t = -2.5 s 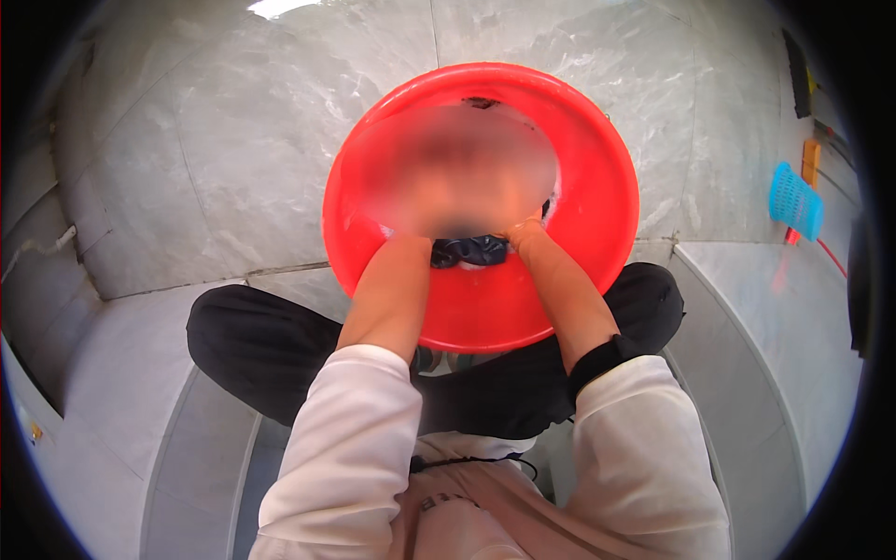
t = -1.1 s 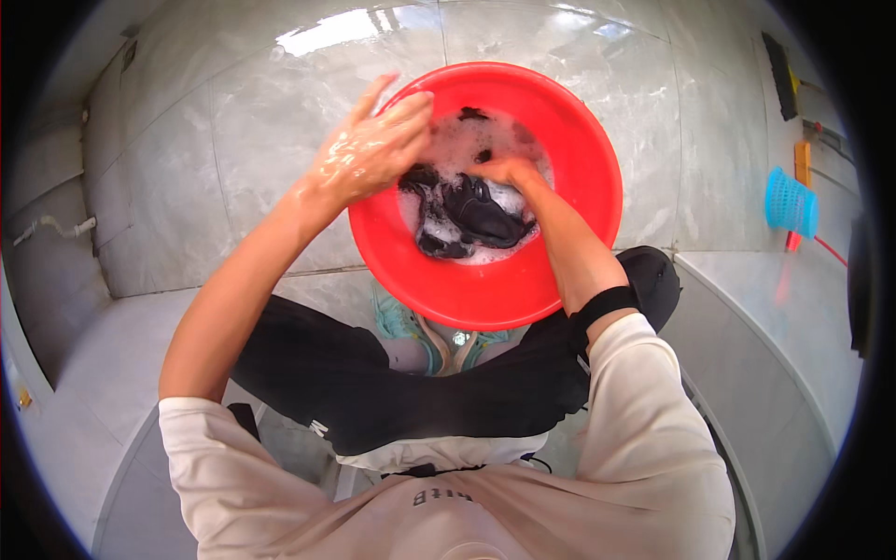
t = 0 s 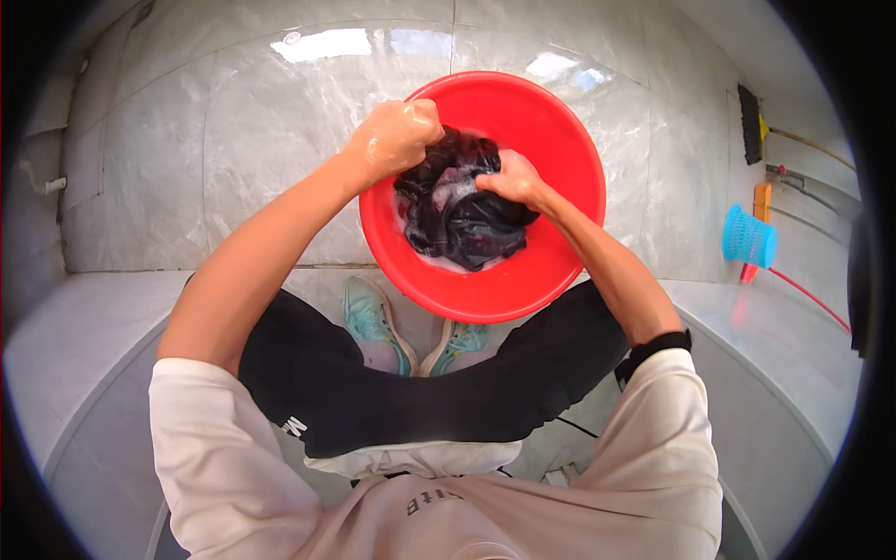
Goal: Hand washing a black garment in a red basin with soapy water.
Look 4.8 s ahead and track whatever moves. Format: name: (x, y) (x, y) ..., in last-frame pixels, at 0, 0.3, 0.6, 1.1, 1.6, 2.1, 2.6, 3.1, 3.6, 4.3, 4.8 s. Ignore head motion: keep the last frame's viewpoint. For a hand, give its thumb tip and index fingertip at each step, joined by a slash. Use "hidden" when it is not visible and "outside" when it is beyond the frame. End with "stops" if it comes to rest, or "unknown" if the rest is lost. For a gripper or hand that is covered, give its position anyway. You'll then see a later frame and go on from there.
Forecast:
black garment: (462, 203) (458, 201) (467, 184) (443, 200) (452, 194) (453, 250) (450, 221) (458, 201) (452, 201) (462, 185) (452, 183)
left hand: (415, 134)/(427, 132) (415, 135)/(427, 134) (421, 136)/(430, 139) (474, 165)/(477, 146) (458, 181)/(454, 150) (454, 196)/(437, 178) (464, 161)/(457, 145) (417, 134)/(445, 117) (401, 141)/(415, 125) (408, 138)/(418, 127) (485, 191)/(489, 161)
right hand: (478, 180)/(482, 167) (490, 196)/(499, 170) (409, 230)/(413, 189) (460, 210)/(470, 164) (469, 179)/(490, 163) (464, 202)/(461, 208) (475, 174)/(490, 162) (450, 139)/(454, 131) (459, 134)/(462, 120) (461, 232)/(479, 190) (470, 251)/(459, 231)

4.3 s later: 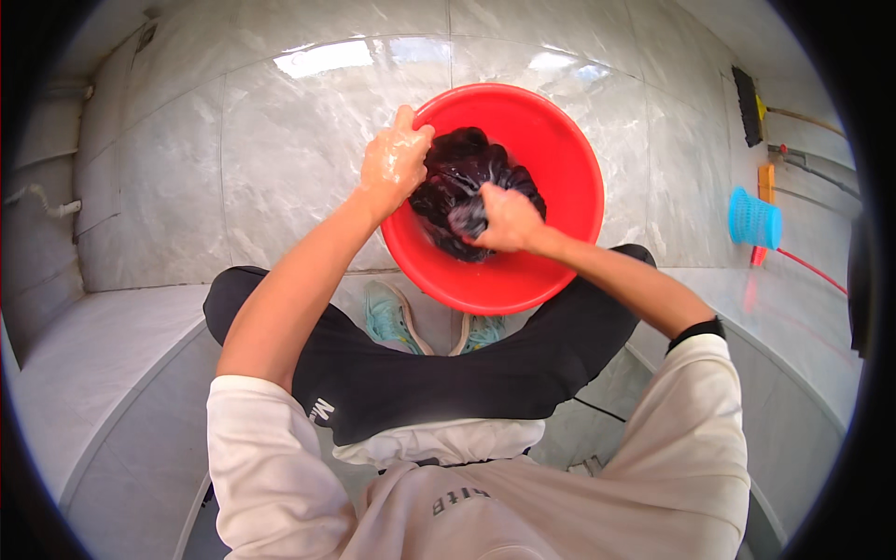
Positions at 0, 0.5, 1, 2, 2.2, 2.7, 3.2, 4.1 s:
black garment: (473, 189) (464, 188) (469, 196) (457, 242) (480, 218) (491, 206) (472, 201) (466, 200)
left hand: (420, 148)/(428, 137) (495, 194)/(497, 165) (470, 204)/(468, 190) (479, 159)/(477, 149) (491, 153)/(493, 147) (423, 132)/(422, 110) (417, 133)/(413, 112) (422, 136)/(418, 121)
right hand: (475, 233)/(489, 192) (484, 251)/(474, 232) (486, 188)/(505, 174) (485, 186)/(495, 178) (494, 159)/(504, 150) (488, 155)/(494, 152) (472, 167)/(470, 165) (459, 244)/(438, 205)

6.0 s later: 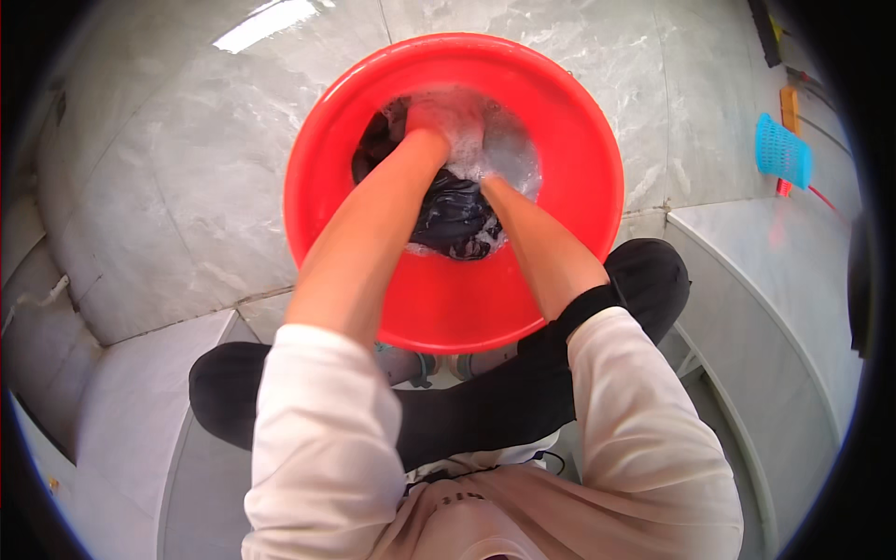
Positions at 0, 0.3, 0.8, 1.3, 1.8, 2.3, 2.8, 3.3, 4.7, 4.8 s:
black garment: (445, 203) (422, 198) (419, 182) (408, 213) (449, 192) (427, 180) (428, 221) (439, 206) (417, 181) (417, 181)
left hand: (469, 117)/(473, 103) (378, 157)/(382, 144) (320, 173)/(341, 112) (326, 160)/(349, 104) (412, 162)/(423, 137) (436, 174)/(429, 147) (445, 152)/(424, 132) (449, 114)/(444, 110) (418, 96)/(445, 93) (419, 104)/(446, 105)
right hand: (454, 150)/(456, 156) (446, 118)/(457, 111) (448, 119)/(452, 112) (458, 153)/(483, 124) (433, 224)/(426, 199) (449, 165)/(471, 133) (449, 202)/(464, 184) (470, 182)/(477, 149) (522, 116)/(503, 105) (533, 124)/(512, 116)

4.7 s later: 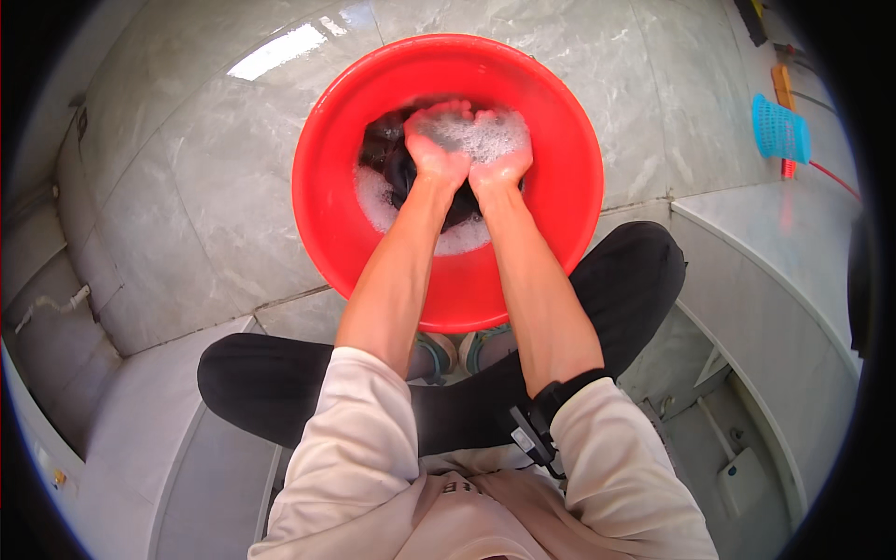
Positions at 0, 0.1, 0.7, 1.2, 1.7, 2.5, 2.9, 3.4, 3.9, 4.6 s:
black garment: (420, 165) (420, 165) (420, 165) (420, 165) (436, 169) (465, 208) (450, 183) (437, 170) (449, 173) (425, 198)
left hand: (426, 104)/(450, 100) (427, 110)/(450, 109) (385, 138)/(422, 102) (350, 146)/(368, 132) (430, 149)/(402, 119) (448, 194)/(437, 167) (437, 151)/(434, 125) (363, 198)/(374, 184) (365, 182)/(365, 177) (376, 172)/(371, 171)
right hand: (525, 119)/(505, 109) (533, 124)/(512, 116) (530, 144)/(507, 118) (502, 134)/(502, 118) (446, 148)/(467, 112) (478, 205)/(493, 191) (465, 141)/(485, 115) (449, 155)/(475, 103) (452, 128)/(446, 99) (448, 223)/(455, 171)

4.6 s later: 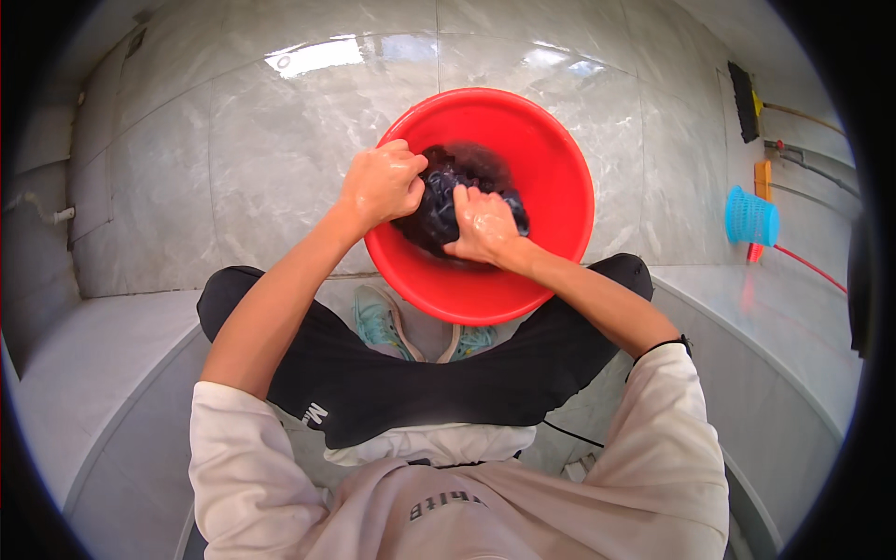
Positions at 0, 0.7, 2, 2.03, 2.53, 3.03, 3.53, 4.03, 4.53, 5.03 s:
left hand: (417, 175)/(414, 173) (409, 191)/(420, 179) (421, 174)/(418, 174) (420, 173)/(417, 173) (421, 171)/(416, 169) (419, 185)/(422, 179) (420, 182)/(417, 180) (422, 178)/(418, 177) (415, 172)/(411, 173) (425, 169)/(419, 169)
right hand: (453, 237)/(470, 196) (433, 249)/(427, 192) (463, 144)/(461, 142) (461, 145)/(459, 144) (465, 207)/(480, 205) (431, 189)/(447, 197) (443, 169)/(451, 168) (464, 170)/(468, 163) (449, 158)/(444, 157) (468, 247)/(481, 231)

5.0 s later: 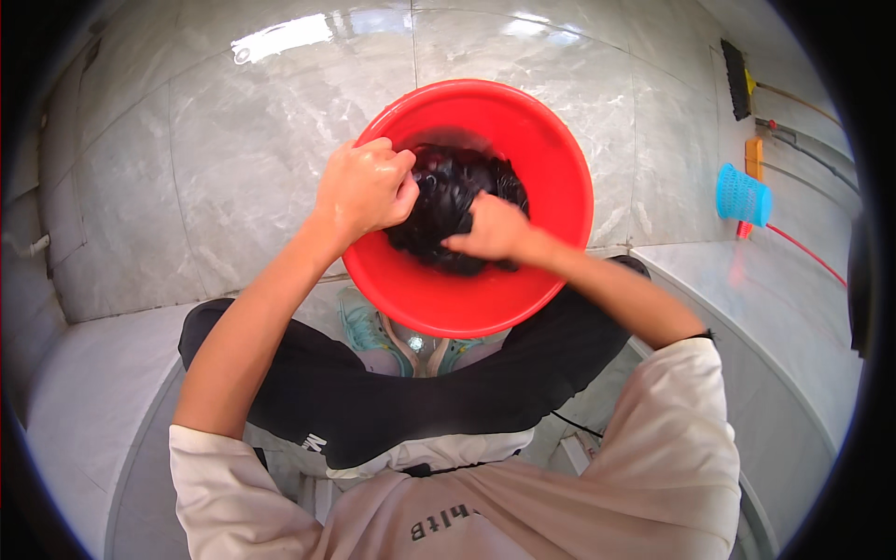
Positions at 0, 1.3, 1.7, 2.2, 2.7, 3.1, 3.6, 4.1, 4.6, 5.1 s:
right hand: (459, 243)/(471, 223) (427, 164)/(435, 125) (424, 140)/(413, 139) (432, 160)/(433, 164) (461, 246)/(466, 200) (421, 210)/(422, 157) (425, 150)/(421, 151) (427, 127)/(424, 126) (450, 166)/(451, 170) (447, 260)/(446, 214)

